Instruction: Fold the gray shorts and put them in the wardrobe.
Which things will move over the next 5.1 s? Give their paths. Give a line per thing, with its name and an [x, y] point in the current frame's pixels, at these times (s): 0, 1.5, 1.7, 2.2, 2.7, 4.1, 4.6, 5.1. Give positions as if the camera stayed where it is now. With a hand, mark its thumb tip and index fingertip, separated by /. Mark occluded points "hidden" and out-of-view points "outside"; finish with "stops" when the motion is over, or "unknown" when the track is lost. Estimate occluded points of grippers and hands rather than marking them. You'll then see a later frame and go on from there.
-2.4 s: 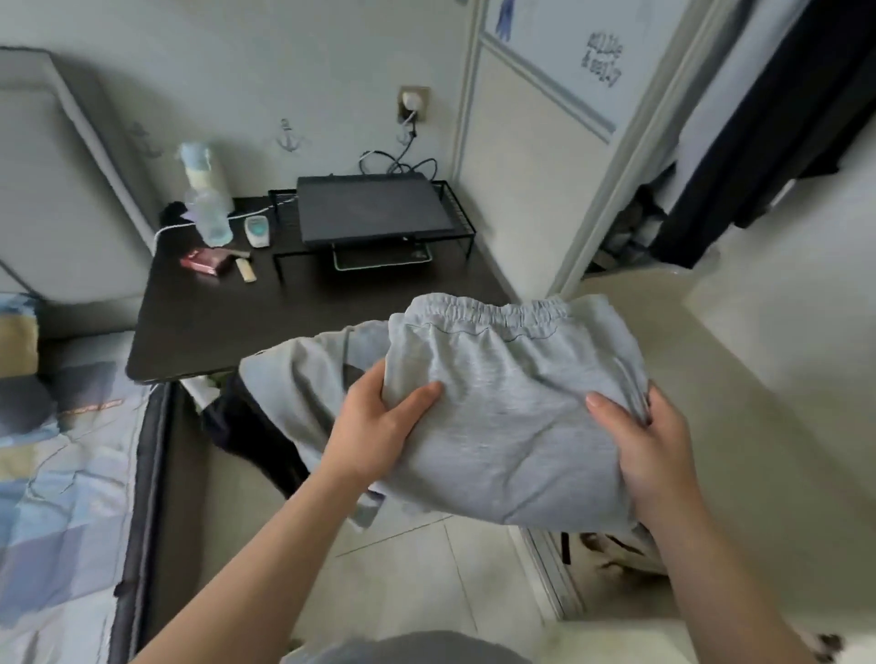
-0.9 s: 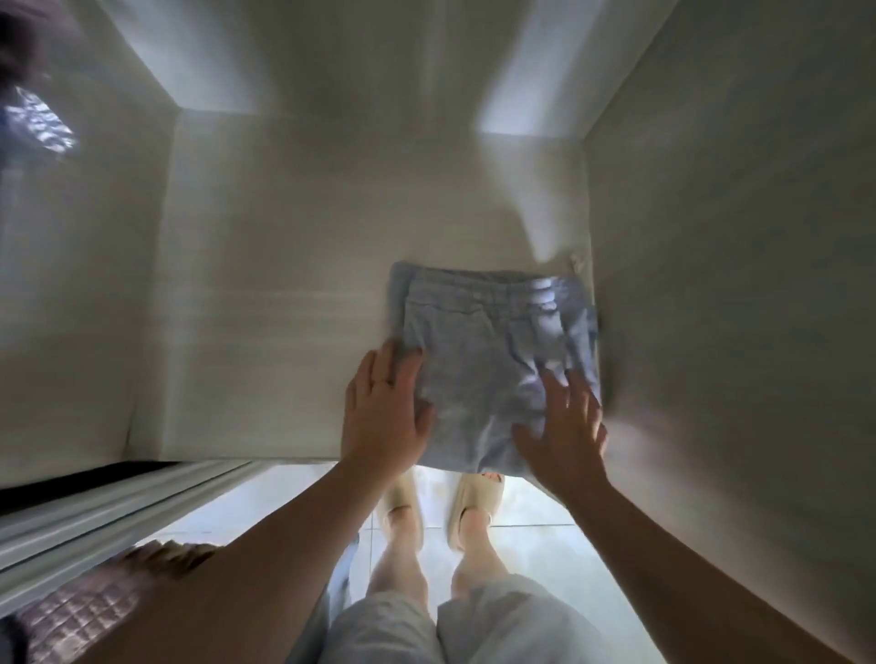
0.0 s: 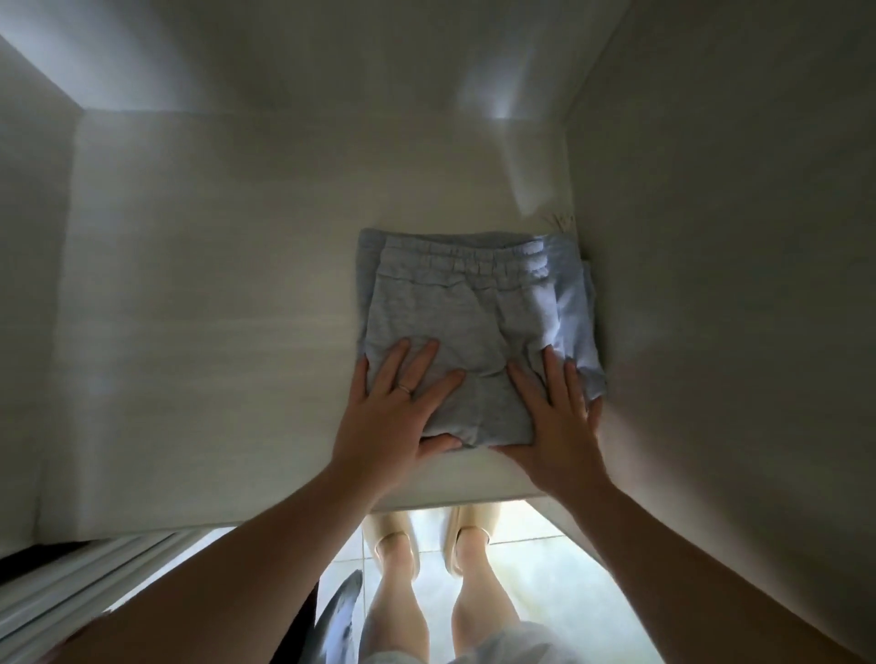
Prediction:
gray shorts: [476, 335] [479, 208] [479, 208] [479, 208] hidden hidden hidden hidden
left hand: [455, 440]/[450, 375] [429, 639]/[408, 559] outside/[401, 609] outside outside outside outside outside
right hand: [481, 441]/[515, 362] [490, 607]/[489, 530] outside/[488, 579] outside outside unknown

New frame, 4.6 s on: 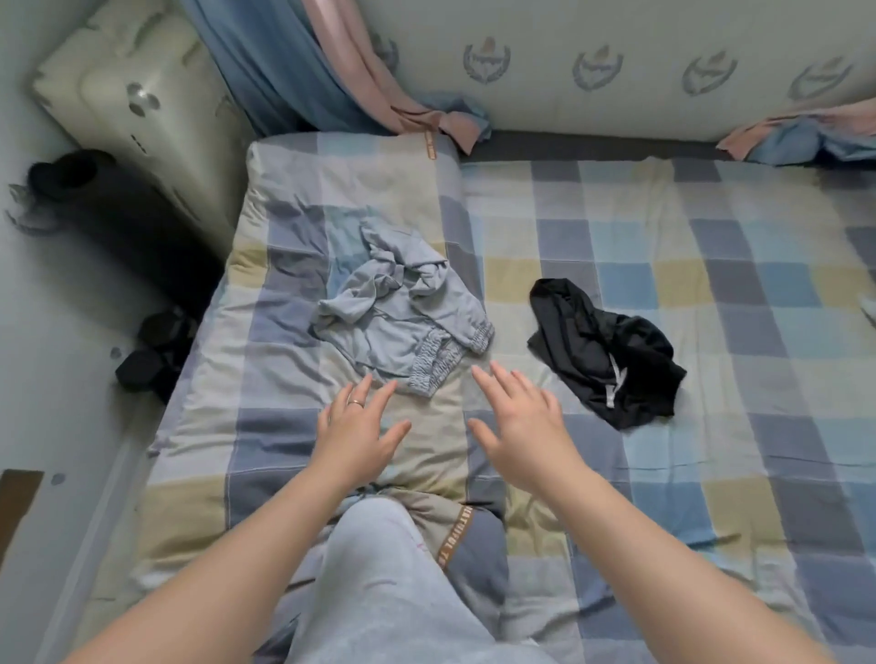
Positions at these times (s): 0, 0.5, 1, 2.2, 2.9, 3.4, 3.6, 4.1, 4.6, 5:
gray shorts: [404, 308] [404, 308] [407, 307] [441, 384] outside outside [302, 597] outside outside outside
left hand: [406, 416]/[392, 376] [354, 344]/[327, 314] [356, 335]/[330, 312] [414, 452]/[419, 442] [632, 635]/[628, 655] outside outside/[37, 485] outside outside outside
right hand: [468, 414]/[474, 360] [377, 340]/[375, 308] [358, 290]/[353, 277] [469, 474]/[480, 481] [785, 632]/outside [576, 638]/outside [503, 600]/[479, 658] [104, 630]/outside unknown

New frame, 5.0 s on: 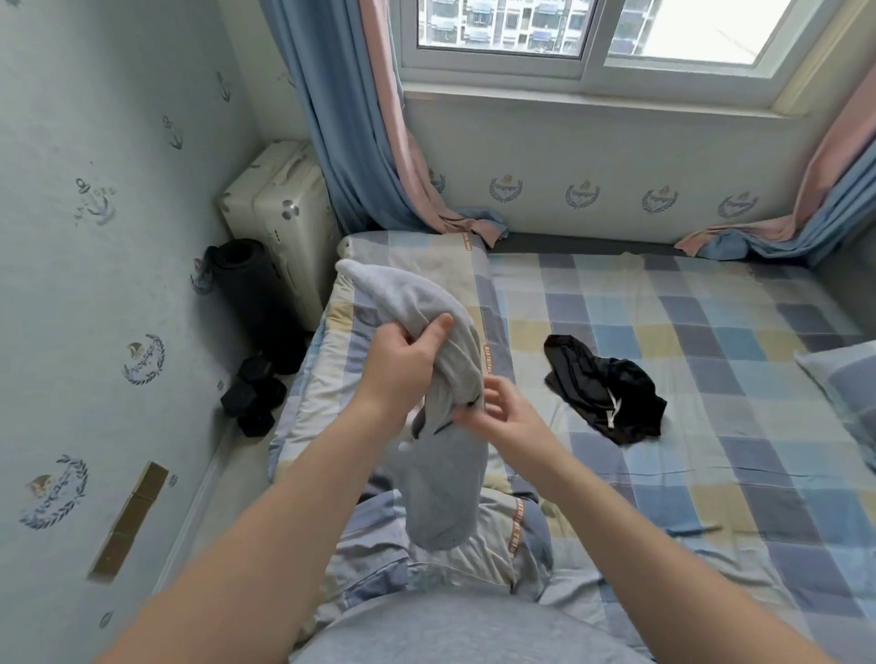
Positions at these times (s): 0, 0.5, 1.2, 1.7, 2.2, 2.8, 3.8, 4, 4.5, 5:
gray shorts: [441, 411] [442, 434] [473, 436] [446, 435] [426, 430] [462, 421] [449, 443] [447, 424] [498, 465] [483, 455]
left hand: [447, 317]/[450, 332] [414, 325]/[414, 318] [473, 422]/[457, 374] [441, 371]/[446, 371] [417, 333]/[425, 339] [483, 453]/[479, 431] [436, 351]/[452, 361] [398, 340]/[415, 349] [475, 419]/[465, 404] [468, 402]/[476, 401]
right hand: [449, 412]/[461, 384] [465, 417]/[464, 426] [506, 353]/[479, 365] [490, 374]/[471, 375] [470, 434]/[473, 447] [500, 343]/[479, 345] [460, 457]/[462, 447] [527, 456]/[519, 467] [513, 353]/[513, 373] [504, 369]/[495, 352]

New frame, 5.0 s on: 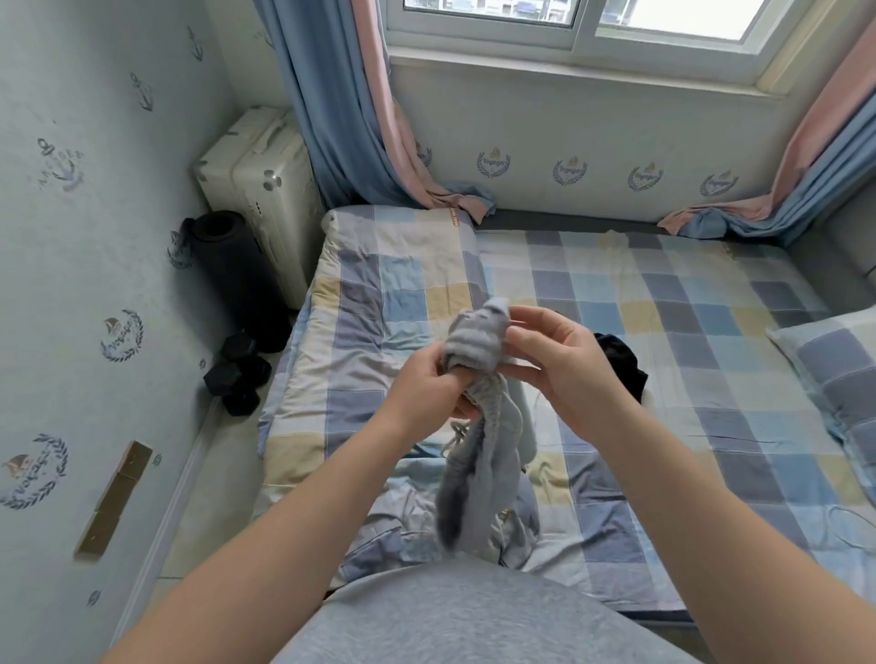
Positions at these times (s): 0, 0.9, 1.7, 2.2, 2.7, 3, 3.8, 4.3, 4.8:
gray shorts: [486, 418] [454, 435] [455, 452] [455, 437] [447, 368] [450, 344] [452, 396] [442, 344] [441, 385]
left hand: [469, 368]/[478, 366] [406, 370]/[386, 372] [343, 420]/[354, 423] [315, 406]/[332, 394] [332, 308]/[336, 281] [316, 280]/[320, 289] [350, 303]/[384, 305] [455, 331]/[457, 281] [416, 302]/[431, 281]
right hand: [507, 333]/[497, 317] [507, 370]/[491, 366] [576, 412]/[560, 407] [589, 377]/[567, 363] [588, 315]/[585, 284] [603, 278]/[603, 285] [555, 286]/[551, 293] [479, 302]/[455, 294] [499, 328]/[484, 307]

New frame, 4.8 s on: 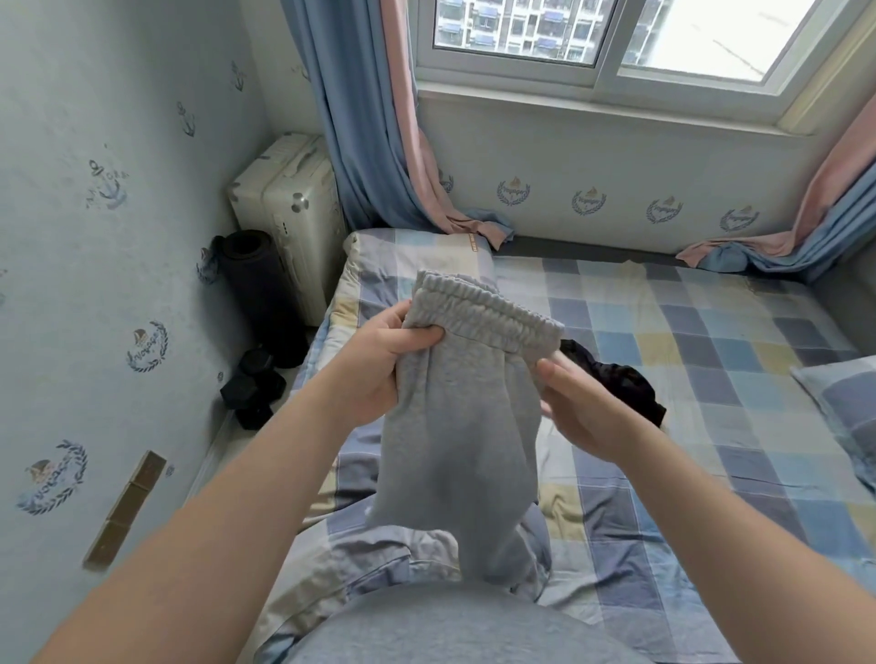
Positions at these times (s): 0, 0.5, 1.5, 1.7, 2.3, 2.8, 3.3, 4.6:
gray shorts: [465, 418] [453, 384] [441, 520] [444, 529] [446, 495] [449, 490] [448, 491] outside
left hand: [445, 335]/[459, 313] [416, 312]/[415, 295] [378, 628]/[388, 620] [386, 633]/[392, 623] [414, 479]/[409, 485] [424, 473]/[390, 469] [427, 483]/[399, 472] outside
right hand: [527, 365]/[508, 339] [487, 321]/[493, 309] [479, 634]/[473, 623] [479, 645]/[475, 635] [477, 478]/[484, 479] [486, 476]/[511, 471] [475, 490]/[487, 492] outside

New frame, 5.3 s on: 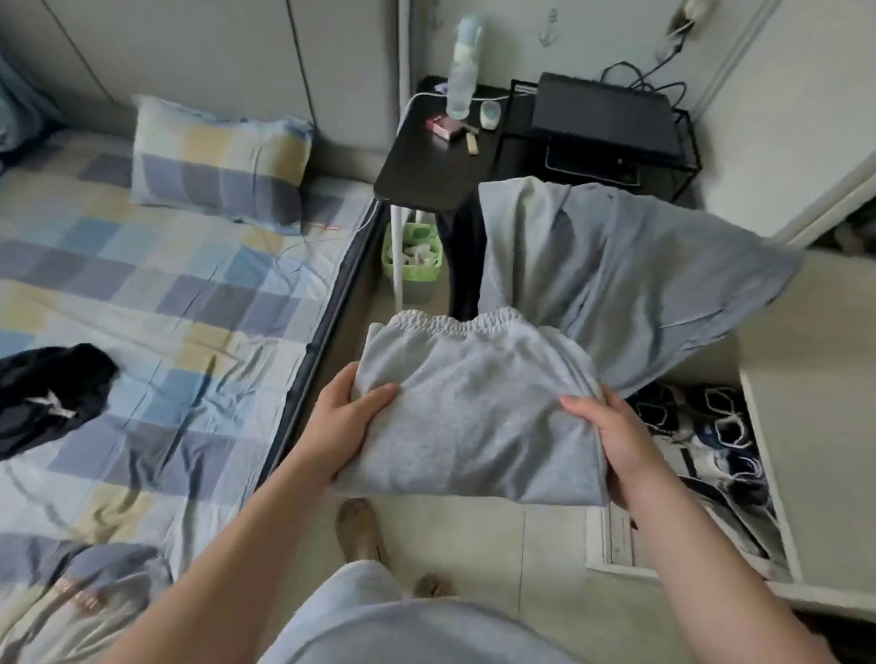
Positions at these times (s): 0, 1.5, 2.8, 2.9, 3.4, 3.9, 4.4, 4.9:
gray shorts: [476, 411] outside outside outside outside outside stops
left hand: [395, 384]/[392, 370] outside outside outside outside [795, 443]/[821, 443] [814, 419]/[820, 403] [691, 379]/[687, 341]
right hand: [556, 403]/[552, 380] outside outside outside outside [851, 485]/outside [851, 470]/outside [718, 404]/[754, 386]

